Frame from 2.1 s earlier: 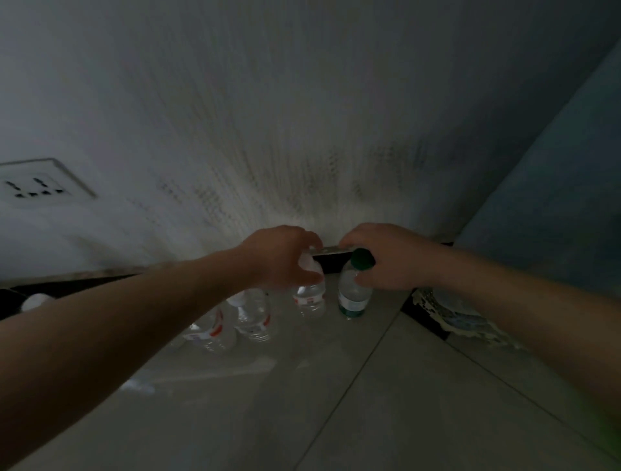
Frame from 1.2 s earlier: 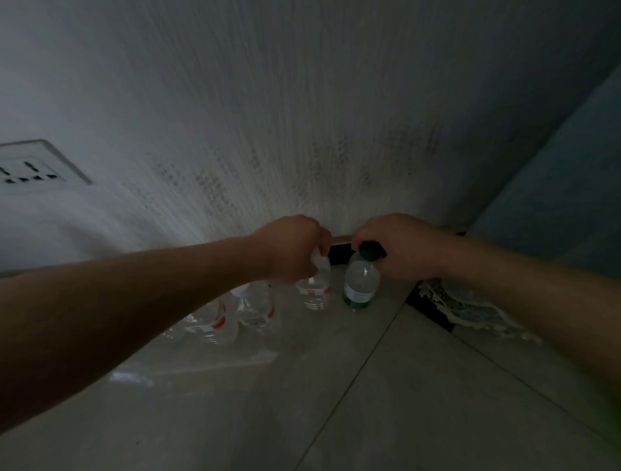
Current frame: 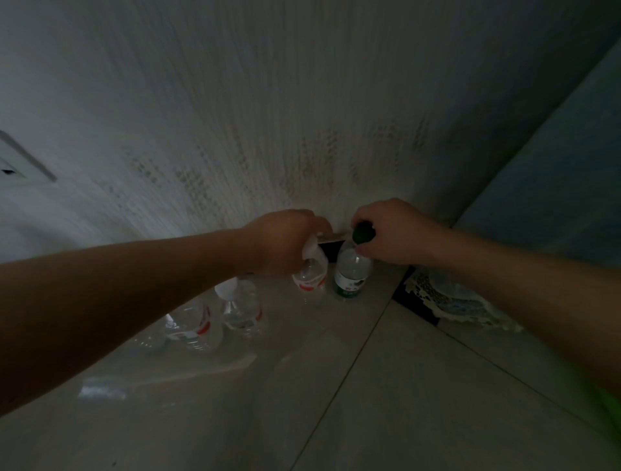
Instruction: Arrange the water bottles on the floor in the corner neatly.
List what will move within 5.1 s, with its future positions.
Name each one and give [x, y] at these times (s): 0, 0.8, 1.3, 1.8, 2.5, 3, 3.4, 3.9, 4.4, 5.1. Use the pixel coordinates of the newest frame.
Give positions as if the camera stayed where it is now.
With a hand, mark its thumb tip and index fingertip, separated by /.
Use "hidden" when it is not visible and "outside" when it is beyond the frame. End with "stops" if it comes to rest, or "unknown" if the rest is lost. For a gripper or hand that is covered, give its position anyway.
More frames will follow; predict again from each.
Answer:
green-capped water bottle: [352, 266] [353, 268] [351, 267] [353, 267] [355, 264] [360, 250] [365, 247] stops
clear bottle with red label: [310, 272] [305, 271] [312, 271] [318, 270] [313, 266] [326, 254] [332, 253] [335, 254] stops
left hand: [308, 260]/[329, 233] [319, 246]/[317, 236] [313, 255]/[323, 238] [318, 257]/[330, 233] [330, 239]/[318, 225] [326, 231]/[334, 215] [333, 232]/[341, 214] [340, 234]/[347, 212] [344, 233]/[351, 210] [342, 238]/[345, 207]
right hand: [356, 247]/[352, 230] [363, 248]/[350, 230] [360, 248]/[349, 228] [363, 250]/[351, 230] [363, 246]/[354, 225] [370, 231]/[362, 210] [374, 230]/[367, 209] [375, 232]/[366, 206] [378, 230]/[370, 203] [374, 226]/[367, 192]

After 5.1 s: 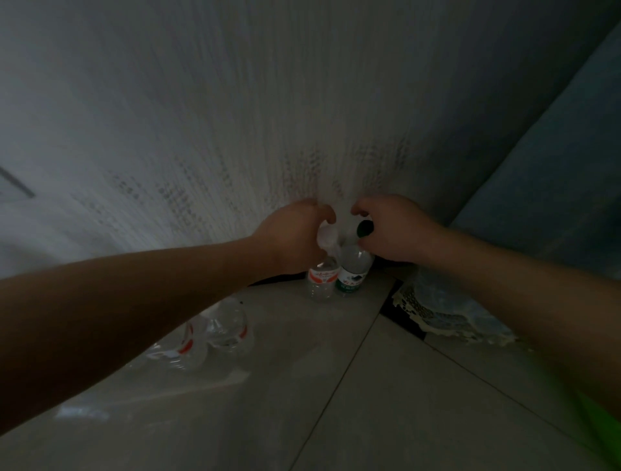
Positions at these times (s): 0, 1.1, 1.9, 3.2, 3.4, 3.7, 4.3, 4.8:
clear bottle with red label: [226, 326] [226, 326] [227, 318] [276, 295] stops
clear bottle with red label: [179, 346] [179, 346] [185, 323] [241, 304] [242, 305] [242, 307] [231, 301] [238, 302]
left hand: [327, 253]/[330, 223] [164, 311]/[165, 277] [162, 312]/[173, 295] [222, 288]/[248, 274] [231, 294]/[247, 272] [250, 283]/[228, 274] [220, 279]/[230, 264] [215, 281]/[236, 270]
right hand: [359, 241]/[352, 208] [198, 304]/[181, 286] [209, 297]/[200, 300] [259, 278]/[257, 263] [261, 281]/[255, 261] [265, 280]/[253, 263] [268, 271]/[255, 263] [265, 268]/[256, 261]

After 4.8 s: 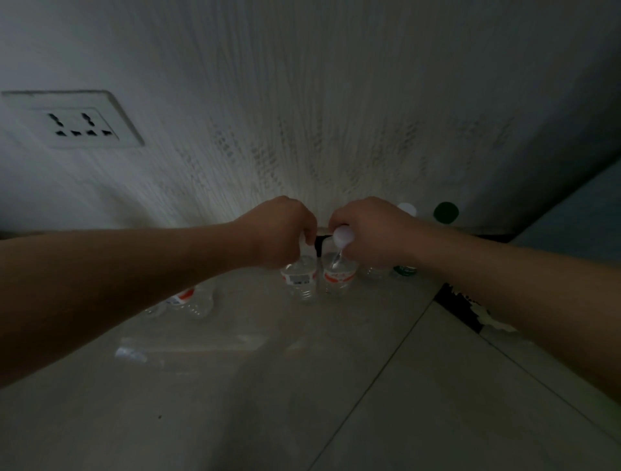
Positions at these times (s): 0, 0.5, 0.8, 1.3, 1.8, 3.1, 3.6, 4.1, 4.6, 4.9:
clear bottle with red label: [340, 266] [338, 266] [338, 267] [339, 263] [347, 251] [352, 247] [351, 247] [351, 255] stops
clear bottle with red label: [301, 270] [300, 272] [300, 273] [297, 266] [309, 253] [320, 248] [319, 248] [319, 254] stops
left hand: [294, 245]/[313, 237] [308, 255]/[312, 233] [320, 240]/[294, 231] [306, 243]/[299, 228] [315, 231]/[319, 211] [324, 225]/[334, 207] [329, 231]/[333, 205] [314, 227]/[308, 191] [189, 246]/[187, 207] [120, 279]/[116, 231]
right hand: [342, 238]/[331, 231] [340, 236]/[330, 230] [341, 237]/[332, 235] [343, 230]/[337, 230] [350, 215]/[346, 213] [360, 218]/[361, 219] [356, 222]/[350, 207] [331, 220]/[322, 184] [242, 244]/[231, 199] [171, 268]/[159, 230]

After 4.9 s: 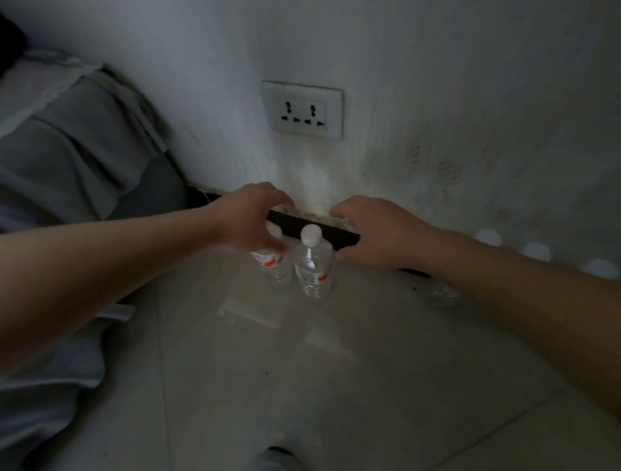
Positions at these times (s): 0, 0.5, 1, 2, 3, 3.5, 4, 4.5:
clear bottle with red label: [313, 264] [312, 270] [327, 259] [393, 264] [420, 263] stops
clear bottle with red label: [272, 259] [269, 253] [275, 254] [347, 257] [382, 254] stops
left hand: [293, 250]/[295, 208] [271, 228]/[265, 209] [276, 229]/[277, 216] [367, 226]/[358, 218] [415, 225]/[402, 215] [416, 228]/[405, 214] [413, 232]/[405, 217] [411, 232]/[401, 219]
right hand: [336, 253]/[330, 217] [315, 254]/[294, 237] [330, 239]/[313, 222] [399, 242]/[399, 230] [430, 239]/[439, 233] [429, 239]/[438, 233] [429, 240]/[442, 234] [428, 238]/[435, 228]

